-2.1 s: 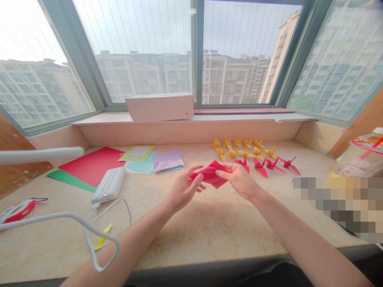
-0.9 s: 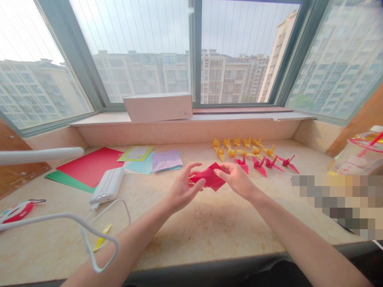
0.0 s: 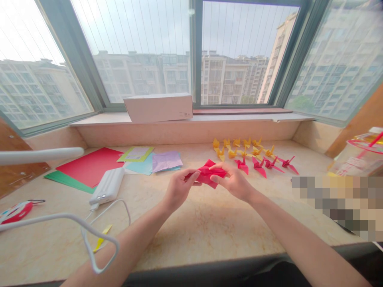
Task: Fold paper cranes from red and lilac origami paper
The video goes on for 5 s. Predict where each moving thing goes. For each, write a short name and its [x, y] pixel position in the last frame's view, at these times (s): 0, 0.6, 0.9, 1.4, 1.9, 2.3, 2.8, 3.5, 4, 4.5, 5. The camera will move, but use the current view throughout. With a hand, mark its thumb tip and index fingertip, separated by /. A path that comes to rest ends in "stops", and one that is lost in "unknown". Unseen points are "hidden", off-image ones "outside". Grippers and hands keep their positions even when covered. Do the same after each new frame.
partly folded red origami paper: [209, 174] [211, 171] [211, 171] [217, 158] [199, 173] [201, 176] [197, 171] [198, 173] [200, 174] stops
left hand: [200, 173]/[202, 174] [200, 171]/[202, 175] [200, 170]/[202, 174] [194, 165]/[196, 172] [198, 169]/[207, 170] [201, 172]/[206, 174] [197, 169]/[196, 167] [199, 173]/[200, 169] [204, 176]/[205, 172] [207, 179]/[208, 172] [210, 185]/[212, 174]
right hand: [211, 178]/[210, 171] [216, 169]/[215, 159] [217, 169]/[215, 164] [225, 161]/[226, 159] [205, 191]/[200, 186] [211, 179]/[206, 175] [210, 183]/[201, 179] [209, 184]/[203, 178] [210, 183]/[206, 179] [208, 183]/[209, 183] [208, 182]/[208, 178]

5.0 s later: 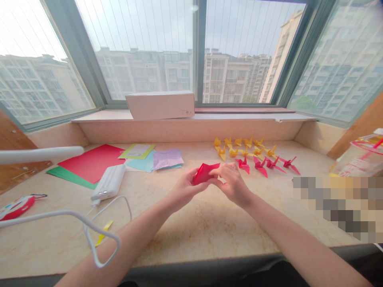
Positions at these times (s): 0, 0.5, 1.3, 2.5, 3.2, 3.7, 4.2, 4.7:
partly folded red origami paper: [204, 173] [204, 174] [206, 182] [205, 185] [205, 181] [204, 180] [203, 178] [204, 167]
left hand: [211, 184]/[213, 172] [211, 184]/[214, 171] [213, 187]/[217, 184] [212, 189]/[217, 186] [210, 178]/[215, 181] [210, 177]/[213, 181] [211, 179]/[210, 181] [204, 171]/[202, 171]
right hand: [209, 181]/[209, 177] [210, 178]/[211, 165] [213, 177]/[208, 176] [213, 181]/[205, 181] [211, 185]/[204, 178] [211, 184]/[202, 177] [213, 180]/[204, 174] [207, 179]/[207, 163]

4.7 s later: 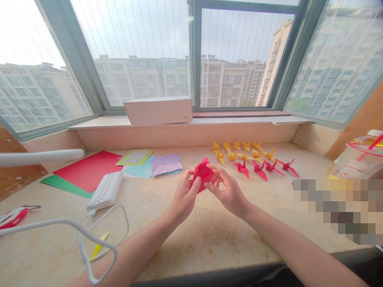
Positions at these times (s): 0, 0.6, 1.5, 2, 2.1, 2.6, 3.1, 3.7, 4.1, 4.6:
left hand: [204, 177]/[202, 177] [205, 178]/[206, 179] [204, 178]/[207, 179] [204, 179]/[204, 185] [203, 178]/[203, 183] [201, 174]/[200, 174] [202, 176]/[199, 172] [202, 176]/[203, 172] [201, 175]/[205, 172] [202, 176]/[200, 167]
right hand: [207, 184]/[207, 168] [210, 180]/[207, 165] [209, 179]/[206, 181] [209, 178]/[209, 183] [210, 178]/[209, 183] [208, 190]/[204, 183] [209, 193]/[203, 185] [210, 192]/[203, 185] [208, 197]/[203, 186] [217, 173]/[211, 173]

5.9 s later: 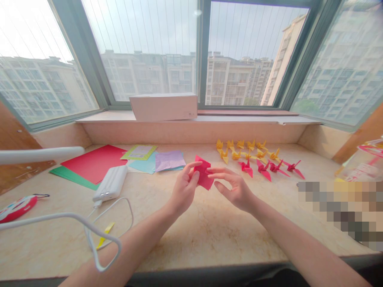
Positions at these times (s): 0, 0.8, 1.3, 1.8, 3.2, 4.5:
partly folded red origami paper: [203, 173] [208, 177] [210, 172] [206, 174] [209, 172] [213, 171]
left hand: [201, 172]/[202, 165] [207, 175]/[211, 172] [212, 180]/[214, 169] [205, 174]/[202, 160] [210, 177]/[214, 170] [208, 176]/[213, 178]
right hand: [216, 183]/[208, 178] [212, 191]/[208, 186] [217, 178]/[214, 177] [215, 181]/[211, 173] [216, 181]/[215, 181] [219, 172]/[221, 164]

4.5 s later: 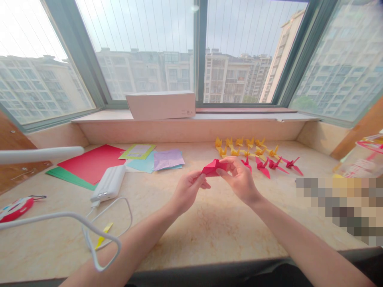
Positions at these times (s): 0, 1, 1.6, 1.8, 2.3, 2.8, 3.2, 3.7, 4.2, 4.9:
partly folded red origami paper: [212, 169] [217, 179] [217, 181] [218, 181] [219, 181] [221, 183] [221, 181] [220, 182] [219, 182] [216, 186]
left hand: [207, 174]/[212, 176] [208, 177]/[210, 178] [210, 179]/[209, 174] [210, 179]/[210, 177] [210, 181]/[211, 174] [207, 178]/[213, 179] [204, 172]/[206, 174] [210, 177]/[213, 181] [209, 176]/[212, 176] [208, 175]/[208, 185]
right hand: [218, 170]/[220, 162] [216, 176]/[213, 172] [216, 177]/[213, 175] [216, 178]/[213, 176] [215, 181]/[211, 175] [217, 182]/[213, 173] [217, 181]/[213, 171] [214, 181]/[213, 177] [219, 180]/[213, 180] [215, 188]/[210, 187]

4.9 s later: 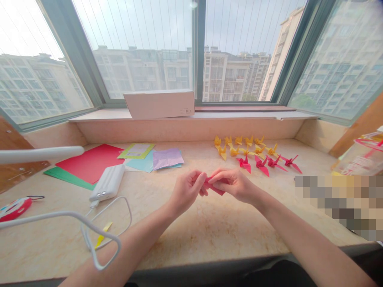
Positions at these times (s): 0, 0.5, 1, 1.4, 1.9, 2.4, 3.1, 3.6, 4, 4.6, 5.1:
partly folded red origami paper: [215, 184] [216, 181] [215, 174] [209, 167] [207, 171] [205, 165] [209, 165] [215, 170] [217, 167] [210, 163] [211, 169]
left hand: [207, 174]/[207, 183] [209, 178]/[208, 190] [206, 176]/[205, 193] [203, 173]/[204, 188] [208, 175]/[211, 181] [204, 171]/[209, 184] [208, 174]/[211, 181] [211, 178]/[212, 186] [211, 178]/[212, 184] [208, 173]/[205, 189] [209, 177]/[207, 186]
right hand: [214, 186]/[209, 185] [215, 182]/[211, 171] [216, 175]/[213, 165] [217, 170]/[218, 159] [212, 173]/[213, 169] [214, 178]/[206, 171] [212, 170]/[208, 176] [209, 174]/[210, 178] [214, 170]/[212, 173] [208, 175]/[213, 151] [215, 168]/[217, 158]

